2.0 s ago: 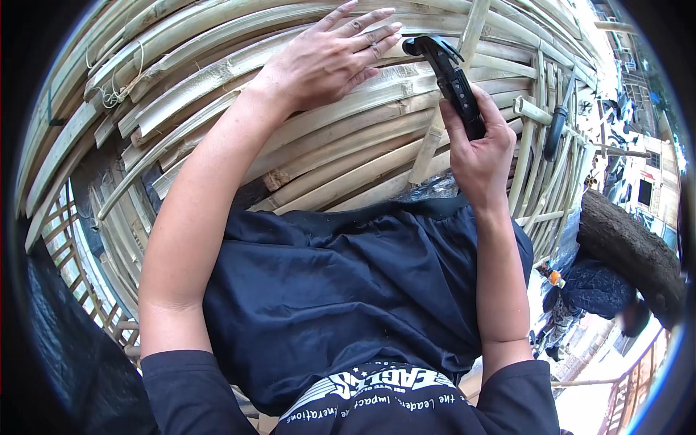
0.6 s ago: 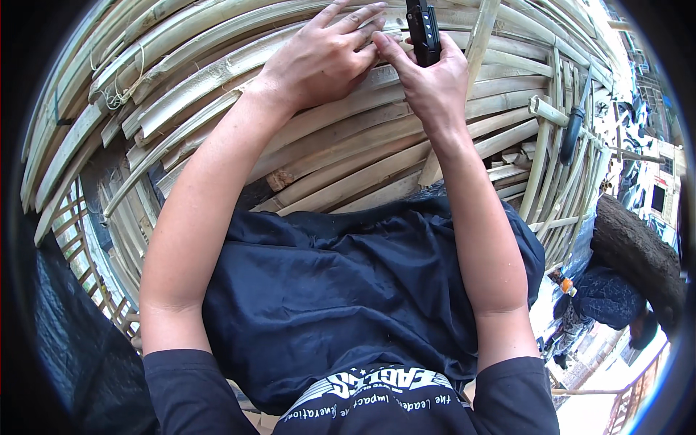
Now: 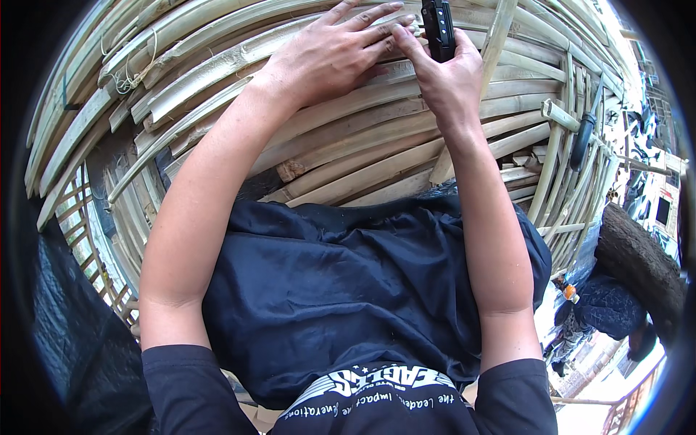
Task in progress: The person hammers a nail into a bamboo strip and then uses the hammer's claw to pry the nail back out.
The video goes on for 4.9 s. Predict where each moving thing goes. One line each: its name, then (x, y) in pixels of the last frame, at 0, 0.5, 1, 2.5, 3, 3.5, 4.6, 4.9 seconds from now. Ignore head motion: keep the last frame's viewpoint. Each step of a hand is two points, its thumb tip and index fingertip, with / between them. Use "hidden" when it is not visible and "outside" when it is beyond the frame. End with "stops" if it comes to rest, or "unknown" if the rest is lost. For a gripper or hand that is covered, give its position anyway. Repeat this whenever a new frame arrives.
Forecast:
black multi-tool claw hammer: (437, 20) (435, 17) (431, 15) (423, 8) (425, 11) (432, 15) (423, 17) (439, 20)
long thin bamboo strip: (246, 80) (245, 82) (276, 87) (280, 96) (266, 108) (269, 109) (248, 129) (246, 124)
left hand: (379, 53)/(407, 28) (384, 51)/(414, 26) outside (272, 127)/(268, 111) (169, 184)/(327, 120) (86, 300)/(81, 251) (328, 65)/(324, 39) (335, 66)/(344, 41)
right hand: (396, 33)/(415, 36) (392, 34)/(418, 40) (390, 26)/(420, 45) (392, 31)/(414, 44) (395, 30)/(413, 44) (402, 33)/(420, 46) (391, 32)/(410, 48) (404, 27)/(417, 51)

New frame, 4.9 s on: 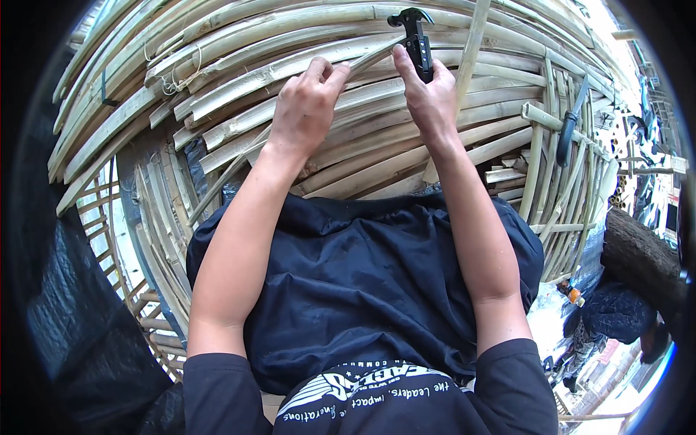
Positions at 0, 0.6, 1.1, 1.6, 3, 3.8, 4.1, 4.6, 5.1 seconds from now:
black multi-tool claw hammer: (418, 45) (495, 84) (451, 58) (429, 42) (426, 42) (426, 41) (445, 43) (443, 88) (443, 89)
long thin bamboo strip: (270, 129) (257, 85) (267, 90) (267, 93) (287, 90) stops
left hand: (340, 86)/(346, 67) (330, 65)/(345, 52) (331, 84)/(349, 66) (336, 81)/(349, 63) (366, 74)/(376, 62) (369, 72)/(378, 62) (371, 71)/(371, 57) stops
right hand: (389, 53)/(404, 72) (471, 83)/(466, 101) (416, 66)/(435, 85) (397, 57)/(418, 67) (386, 57)/(417, 67) (385, 56)/(417, 67) (421, 53)/(429, 67) (427, 112)/(441, 99) (421, 113)/(435, 99)

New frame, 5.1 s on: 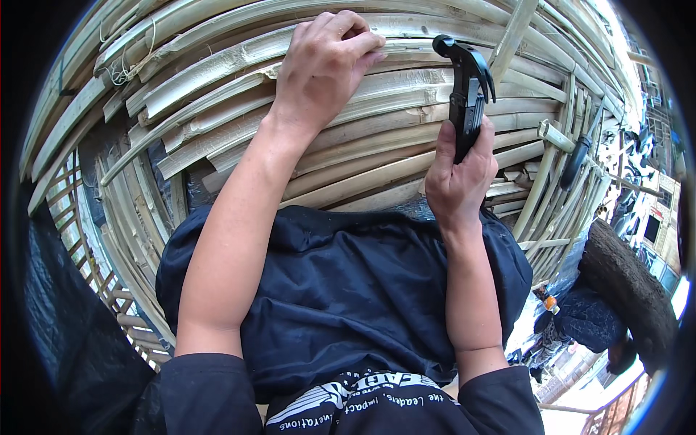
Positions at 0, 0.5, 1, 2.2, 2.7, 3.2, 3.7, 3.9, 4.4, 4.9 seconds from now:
black multi-tool claw hammer: (468, 96) (467, 100) (460, 98) (462, 106) (494, 135) (465, 108) (447, 93) (442, 91) (433, 90) (440, 88)
left hand: (380, 55)/(378, 41) (383, 53)/(380, 42) (378, 52)/(372, 48) (375, 51)/(371, 46) (380, 51)/(374, 44) (384, 48)/(376, 42) (379, 48)/(372, 41) (381, 47)/(374, 39) (407, 46)/(397, 6) (512, 374)/(518, 366)
right hand: (435, 121)/(455, 106) (438, 129)/(458, 113) (431, 126)/(453, 110) (426, 132)/(456, 117) (425, 131)/(457, 121) (424, 127)/(449, 114) (420, 117)/(443, 109) (421, 112)/(441, 107) (414, 111)/(430, 107) (417, 107)/(433, 108)

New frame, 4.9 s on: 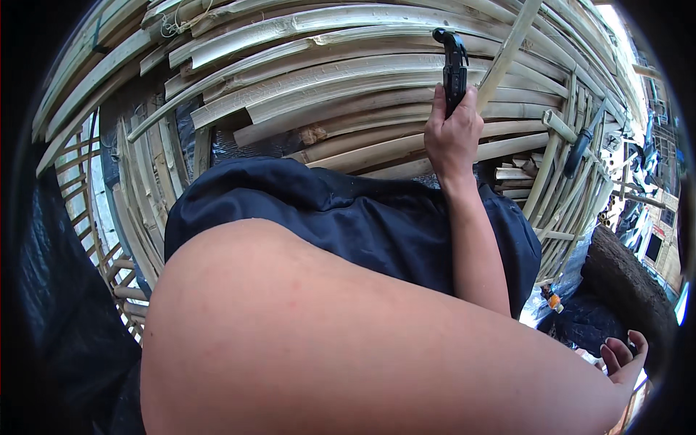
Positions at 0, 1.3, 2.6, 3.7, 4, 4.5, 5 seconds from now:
black multi-tool claw hammer: (455, 71) (452, 66) (454, 62) (462, 56) (460, 59) (486, 63) (491, 64)
left hand: (532, 336)/(537, 328) (423, 73)/(431, 36) (428, 68)/(432, 32) (427, 67)/(429, 31) (430, 68)/(434, 30) stops
right hand: (434, 85)/(448, 88) (433, 81)/(445, 87) (443, 83)/(461, 75) (448, 73)/(457, 77) (446, 74)/(456, 81) (455, 78)/(470, 76) (457, 79)/(474, 75)

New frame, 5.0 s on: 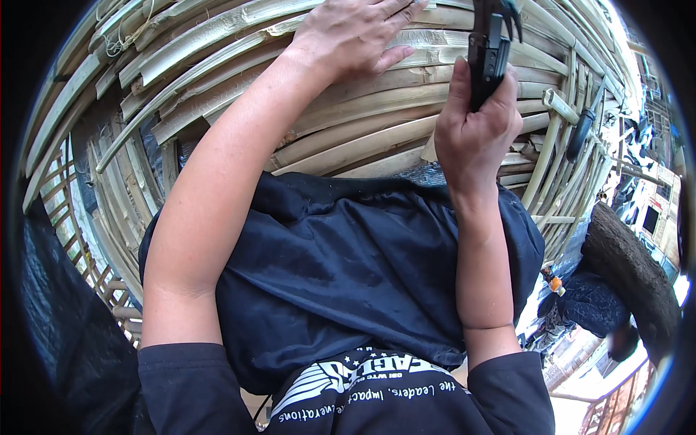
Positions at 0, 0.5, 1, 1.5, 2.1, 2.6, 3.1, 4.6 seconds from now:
black multi-tool claw hammer: (488, 43) (474, 43) (461, 39) (451, 40) (452, 46) (470, 53) (493, 53) (455, 37)
right hand: (448, 62)/(468, 57) (437, 66)/(458, 57) (438, 62)/(460, 51) (433, 66)/(454, 56) (432, 67)/(451, 55) (438, 64)/(458, 55) (442, 64)/(464, 57) (435, 53)/(443, 58)

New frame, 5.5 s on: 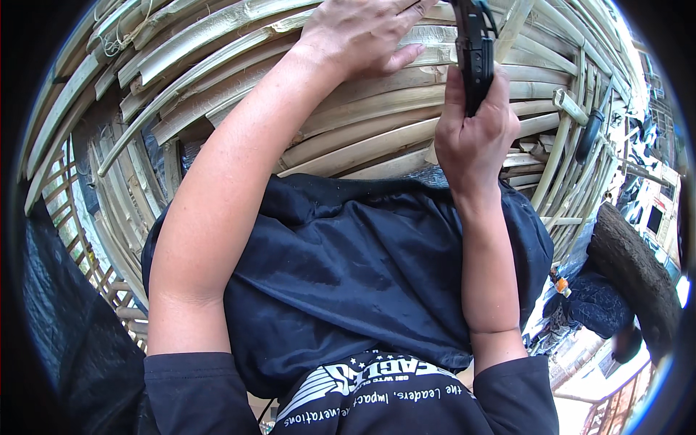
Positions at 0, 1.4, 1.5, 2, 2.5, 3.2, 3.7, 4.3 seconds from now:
black multi-tool claw hammer: (475, 48) (452, 40) (497, 47) (471, 31) (468, 33) (468, 34) (467, 34) (478, 36)
left hand: (418, 44)/outside (420, 42)/outside (420, 42)/outside (420, 42)/outside (420, 43)/outside (406, 16)/outside outside outside
right hand: (445, 64)/(465, 56) (440, 60)/(462, 44) (455, 63)/(482, 48) (453, 46)/(464, 51) (450, 52)/(458, 55) (449, 51)/(458, 58) (446, 51)/(455, 54) (455, 53)/(466, 55)

